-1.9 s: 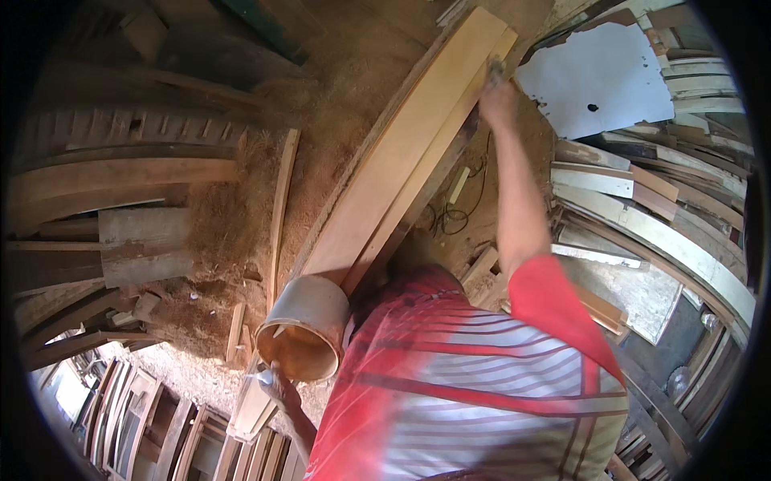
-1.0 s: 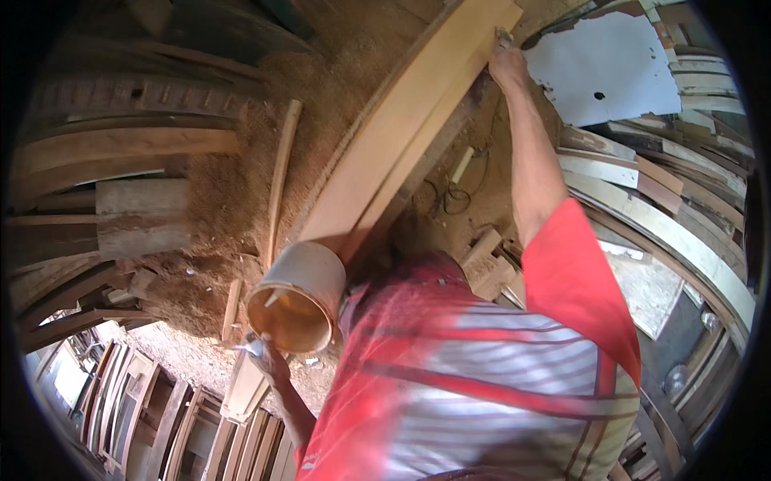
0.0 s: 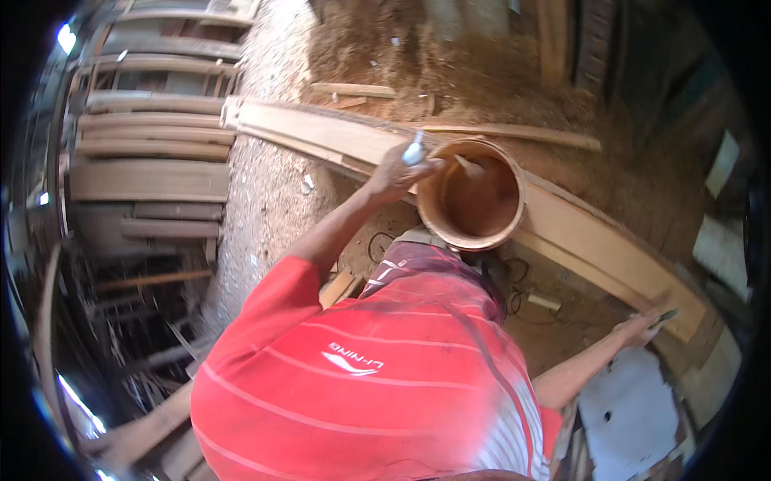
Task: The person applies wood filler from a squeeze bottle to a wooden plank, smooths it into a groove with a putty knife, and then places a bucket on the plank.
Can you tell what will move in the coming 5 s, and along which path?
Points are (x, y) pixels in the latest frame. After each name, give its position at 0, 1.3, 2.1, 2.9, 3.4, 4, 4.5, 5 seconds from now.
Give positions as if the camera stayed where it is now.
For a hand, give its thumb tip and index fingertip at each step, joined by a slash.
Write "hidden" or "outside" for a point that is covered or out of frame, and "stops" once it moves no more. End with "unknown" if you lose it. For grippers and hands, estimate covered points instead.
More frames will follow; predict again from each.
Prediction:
white plastic bucket: (471, 195) (496, 183) stops
putty knife: (661, 319) (313, 153) (272, 141) (243, 134) (243, 134) (235, 122) stops
small white squeeze bottle: (414, 152) (301, 226) (297, 249) (260, 221) (255, 214) (242, 184) (210, 137) (214, 125)
left hand: (437, 166)/(426, 160) (334, 219)/(342, 231) (313, 247)/(322, 255) (276, 220)/(286, 224) (273, 214)/(282, 219) (262, 186)/(268, 190) (234, 137)/(234, 137) (238, 124)/(237, 124)
right hand: (659, 310)/(662, 309) (339, 164)/(339, 147) (286, 144)/(284, 138) (255, 137)/(255, 133) (255, 136)/(254, 133) (247, 126)/(246, 121) (239, 123)/(240, 117) (240, 124)/(240, 114)

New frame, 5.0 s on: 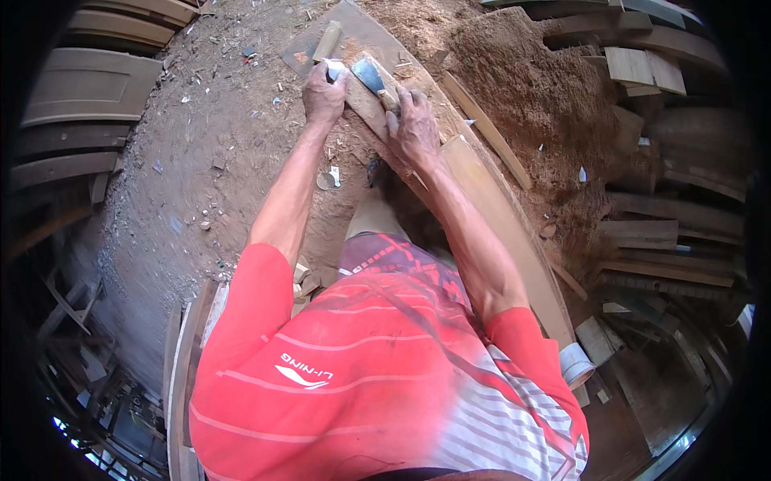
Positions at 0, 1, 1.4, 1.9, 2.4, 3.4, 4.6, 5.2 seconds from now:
white plastic bucket: (575, 364) (575, 364) (574, 360) (577, 357) (547, 307) (343, 178) (413, 129) (455, 152)
putty knife: (375, 82) (396, 106) (396, 106) (396, 106) (396, 106) (396, 106) hidden hidden
long grooved wooden plank: (504, 228) (504, 228) (504, 228) (504, 228) (504, 228) (506, 263) (496, 256) (488, 257)
left hand: (347, 72)/(336, 66) (306, 127)/(294, 131) (402, 238)/(390, 229) (505, 308)/(504, 295) (536, 347)/(534, 305) (317, 225)/(313, 206) (389, 170)/(377, 138) (425, 169)/(389, 144)
right hand: (392, 114)/(402, 87) (549, 344)/(548, 343) (569, 379)/(559, 375) (568, 380)/(572, 373) (561, 338)/(566, 325) (500, 290)/(534, 263) (512, 312)/(539, 289) (532, 327)/(549, 323)

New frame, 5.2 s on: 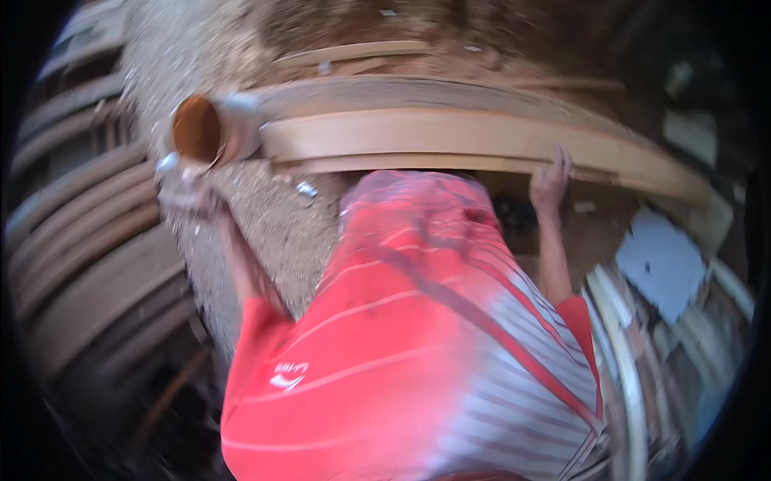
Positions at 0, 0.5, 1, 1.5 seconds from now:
long grooved wooden plank: (464, 139) (504, 136) (518, 135) (512, 136)
left hand: (196, 165)/(174, 177) (403, 165)/(413, 121) (407, 154)/(425, 116) (403, 149)/(432, 117)
right hand: (541, 165)/(557, 144) (586, 157)/(579, 173) (583, 156)/(579, 161) (585, 157)/(582, 158)

